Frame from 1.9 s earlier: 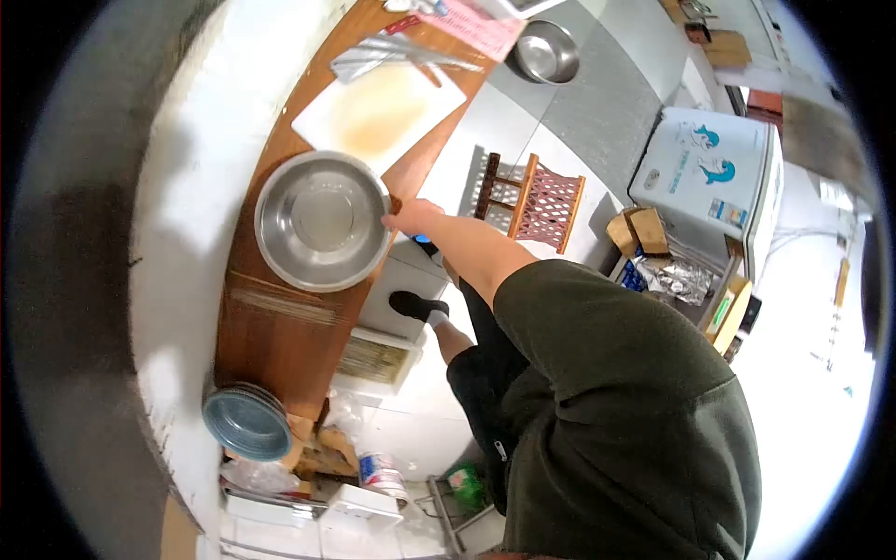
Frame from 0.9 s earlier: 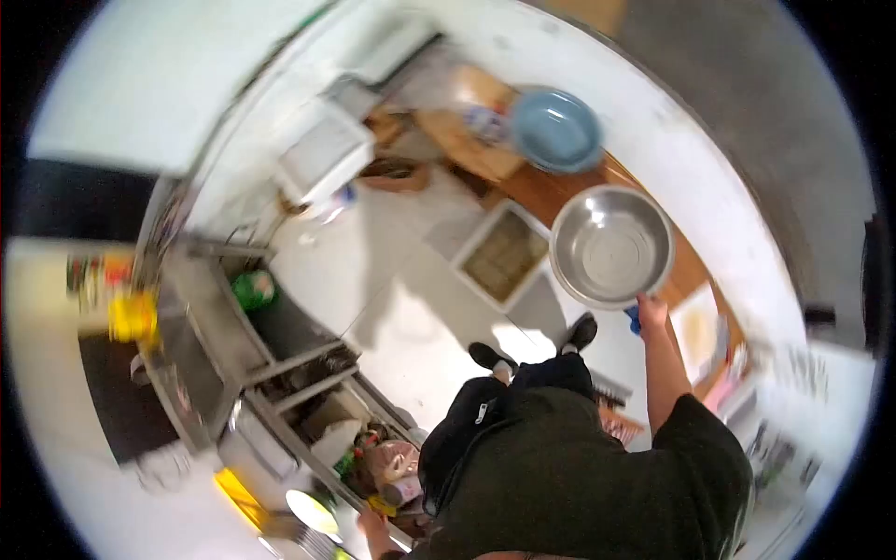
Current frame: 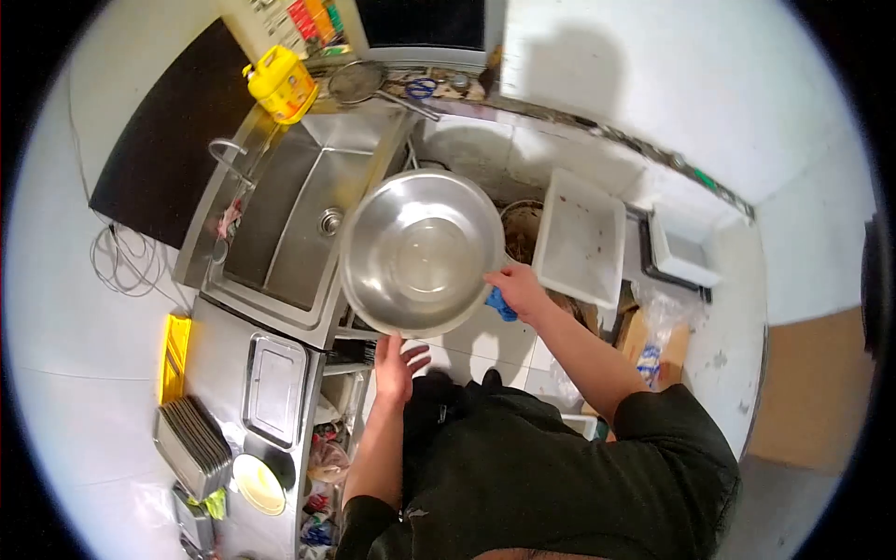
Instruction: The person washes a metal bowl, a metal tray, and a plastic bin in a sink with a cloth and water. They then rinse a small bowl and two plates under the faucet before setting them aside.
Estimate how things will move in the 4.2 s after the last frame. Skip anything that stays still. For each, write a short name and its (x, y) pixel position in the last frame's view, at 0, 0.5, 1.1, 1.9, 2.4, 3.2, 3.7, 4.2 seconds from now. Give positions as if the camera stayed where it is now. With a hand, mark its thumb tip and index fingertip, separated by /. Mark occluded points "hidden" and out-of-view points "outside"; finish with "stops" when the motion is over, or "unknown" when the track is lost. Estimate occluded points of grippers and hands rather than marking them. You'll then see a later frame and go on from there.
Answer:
large stainless steel bowl: (423, 253) (312, 195) (301, 205) (302, 198) (304, 161) (295, 181) (304, 180) (309, 167)
blue cloth: (501, 302) (383, 181) (313, 100) hidden hidden (349, 133) (355, 144) (366, 140)
left hand: (391, 334)/(399, 331) (322, 254)/(324, 254) (315, 233)/(320, 237) (313, 223)/(313, 228) (307, 189)/(308, 195) (305, 208)/(308, 214) (279, 307)/(289, 309) (298, 391)/(307, 387)
right hand: (487, 277)/(490, 289) (362, 167)/(375, 175) (295, 95)/(296, 96) (254, 74)/(248, 67) (259, 67)/(243, 68) (322, 131)/(334, 135) (335, 144)/(338, 147) (345, 137)/(349, 139)

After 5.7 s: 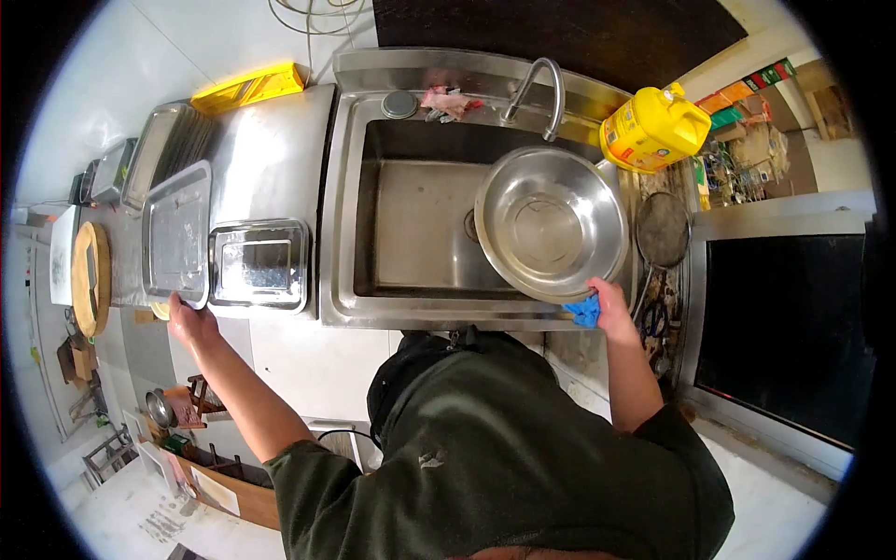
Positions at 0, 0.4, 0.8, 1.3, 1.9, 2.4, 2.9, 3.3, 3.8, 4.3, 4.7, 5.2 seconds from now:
large stainless steel bowl: (550, 225) (550, 229) (557, 228) (591, 236) (581, 234) (541, 234) (483, 217) (472, 216) (482, 202) (490, 210) stops
blue cloth: (584, 309) (582, 314) (589, 317) (611, 331) (615, 320) (601, 314) (578, 251) (539, 119) (548, 128) (515, 165) (526, 182) (520, 176)
rectangular metal tray: (176, 234) (231, 255) (349, 232) (453, 226) (467, 190) (467, 190) hidden hidden hidden hidden hidden hidden
left hand: (174, 290)/(178, 283) (229, 301)/(233, 299) (346, 265)/(343, 269) (451, 252)/(445, 256) (480, 234)/(487, 243) (440, 223)/(457, 233) (429, 264)/(428, 250) (429, 257)/(426, 244) (442, 241)/(440, 232) stops
right hand: (591, 278)/(586, 281) (588, 283)/(582, 287) (595, 287)/(590, 289) (621, 301)/(616, 295) (619, 288)/(612, 287) (596, 281)/(597, 284) (559, 208)/(571, 222) (527, 93)/(531, 95) (531, 94)/(536, 106) (516, 168)/(517, 157) (537, 126)/(538, 129) (521, 169)/(524, 156)

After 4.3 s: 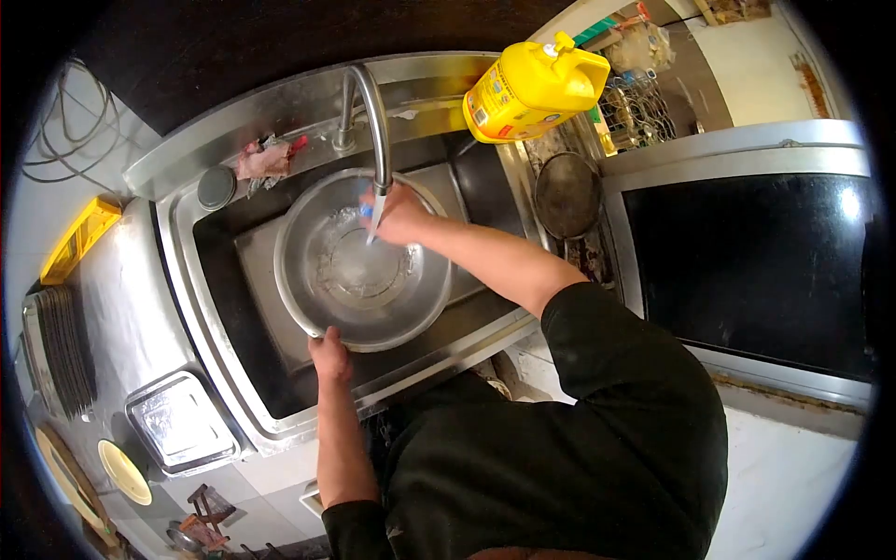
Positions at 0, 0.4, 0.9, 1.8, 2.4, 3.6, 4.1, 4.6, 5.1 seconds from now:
large stainless steel bowl: (363, 260) (362, 262) (360, 259) (354, 263) (359, 269) (351, 261) (359, 267) (346, 287) (354, 290)
blue cloth: (368, 211) (389, 222) (379, 221) (362, 246) (362, 246) (338, 308) (309, 246) (368, 268) (288, 324)
left hand: (332, 326)/(326, 315) (335, 328)/(329, 314) (331, 324)/(325, 314) (321, 331)/(315, 318) (329, 335)/(322, 320) (320, 330)/(314, 317) (322, 332)/(318, 323) (311, 348)/(308, 334) (313, 353)/(308, 344)
right hand: (370, 213)/(367, 195) (380, 146)/(383, 147) (378, 207)/(377, 187) (377, 217)/(364, 204) (358, 103)/(351, 111) (361, 308)/(346, 290) (328, 261)/(316, 245) (386, 279)/(382, 274) (296, 325)/(291, 322)

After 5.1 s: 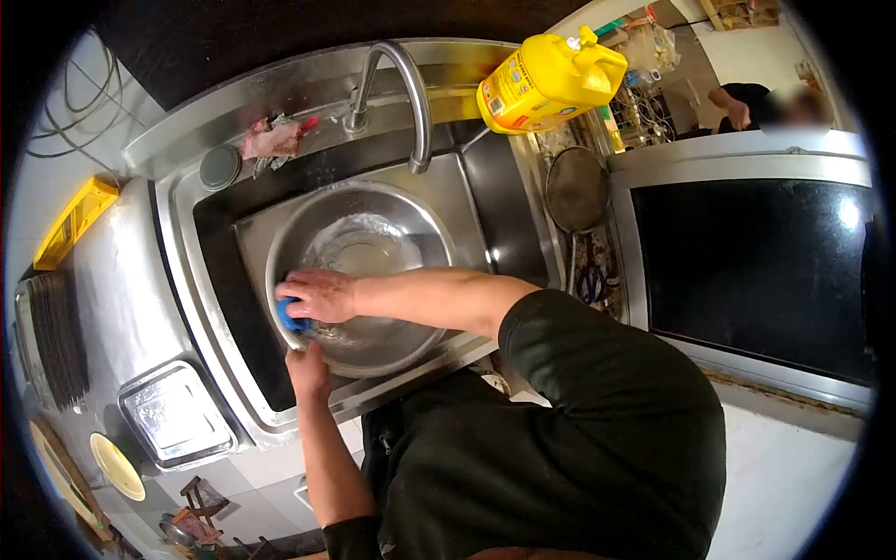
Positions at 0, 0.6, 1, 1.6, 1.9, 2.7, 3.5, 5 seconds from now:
large stainless steel bowl: (361, 277) (354, 273) (356, 272) (332, 269) (343, 264) (345, 266) (354, 242) (481, 231)
blue cloth: (293, 311) (399, 260) (320, 240) (344, 194) (388, 260) (339, 302) (361, 268) (429, 236)
left hand: (316, 342)/(312, 333) (312, 339)/(308, 325) (316, 343)/(312, 327) (307, 349)/(299, 334) (315, 341)/(307, 327) (295, 335)/(290, 321) (380, 266)/(364, 253) (430, 255)/(424, 238)
right hand: (301, 313)/(296, 309) (401, 254)/(396, 248) (335, 257)/(319, 238) (359, 184)/(361, 169) (402, 252)/(399, 240) (403, 270)/(404, 232) (414, 278)/(405, 270) (526, 284)/(528, 270)

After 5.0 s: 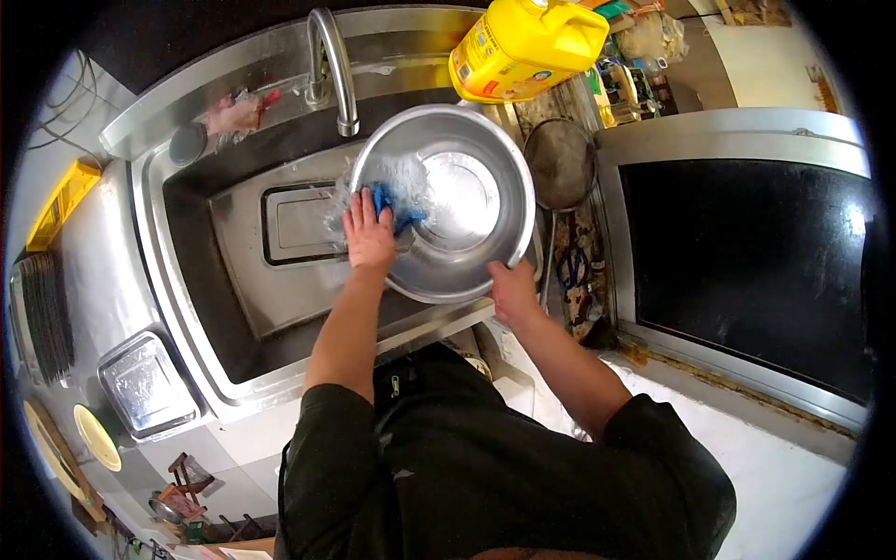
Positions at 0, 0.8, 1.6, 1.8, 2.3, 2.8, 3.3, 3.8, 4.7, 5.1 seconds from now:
large stainless steel bowl: (442, 203) (429, 206) (390, 204) (381, 203) (338, 224) (349, 211) (343, 216) (403, 194) (377, 204) (384, 186)
blue cloth: (392, 209) (378, 159) (354, 224) (318, 193) (352, 120) (366, 191) (404, 188) (365, 228) (341, 178) (436, 217)
left hand: (391, 228)/(386, 210) (367, 175)/(365, 145) (346, 242)/(331, 220) (315, 212)/(305, 191) (349, 139)/(334, 113) (352, 207)/(361, 180) (398, 192)/(395, 174) (362, 251)/(359, 221) (338, 195)/(333, 171) (421, 229)/(428, 212)
right hand: (490, 261)/(494, 247) (479, 278)/(477, 273) (445, 260)/(438, 258) (436, 265)/(430, 259) (404, 282)/(396, 272) (415, 270)/(406, 256) (408, 272)/(403, 265) (452, 252)/(450, 237) (432, 265)/(432, 252) (429, 248)/(429, 229)

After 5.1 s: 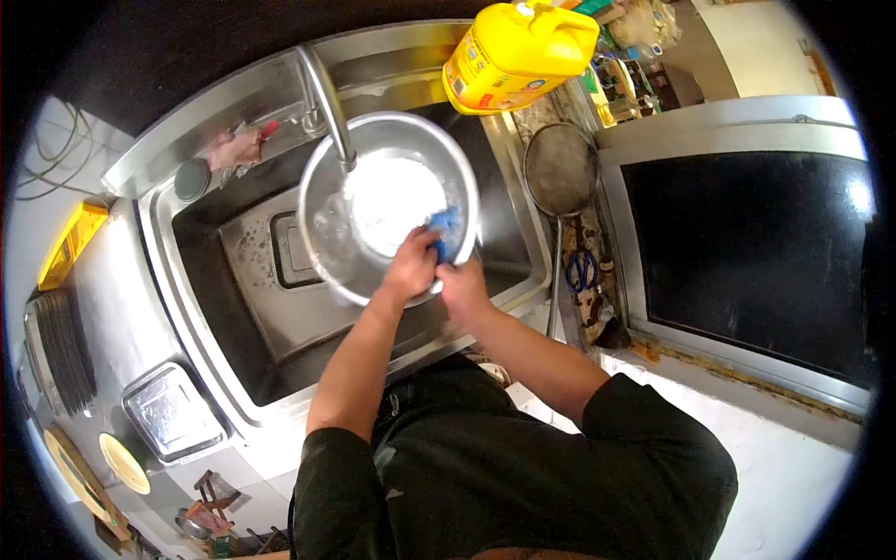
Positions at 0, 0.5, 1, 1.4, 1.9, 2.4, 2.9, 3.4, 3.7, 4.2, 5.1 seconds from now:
large stainless steel bowl: (389, 209) (403, 206) (361, 233) (358, 277) (326, 254) (315, 260) (347, 259) (339, 259) (359, 238) (349, 266) (350, 245)
blue cloth: (442, 234) (442, 262) (386, 254) (329, 273) (237, 258) (317, 221) (277, 229) (357, 243) (316, 301) (275, 238) (297, 316)
left hand: (429, 248)/(434, 231) (445, 292)/(434, 256) (392, 279)/(380, 259) (335, 282)/(321, 270) (212, 241)/(226, 252) (352, 246)/(335, 243) (282, 233)/(263, 219) (388, 282)/(373, 262) (332, 309)/(306, 297) (290, 243)/(284, 239) (317, 310)/(308, 293)
right hand: (437, 267)/(437, 248) (456, 243)/(456, 217) (393, 236)/(415, 208) (358, 249)/(365, 210) (334, 225)/(361, 230) (355, 213)/(354, 229) (382, 238)/(387, 261) (406, 219)/(383, 226) (437, 231)/(418, 245) (402, 258)/(398, 279) (362, 271)/(370, 261)

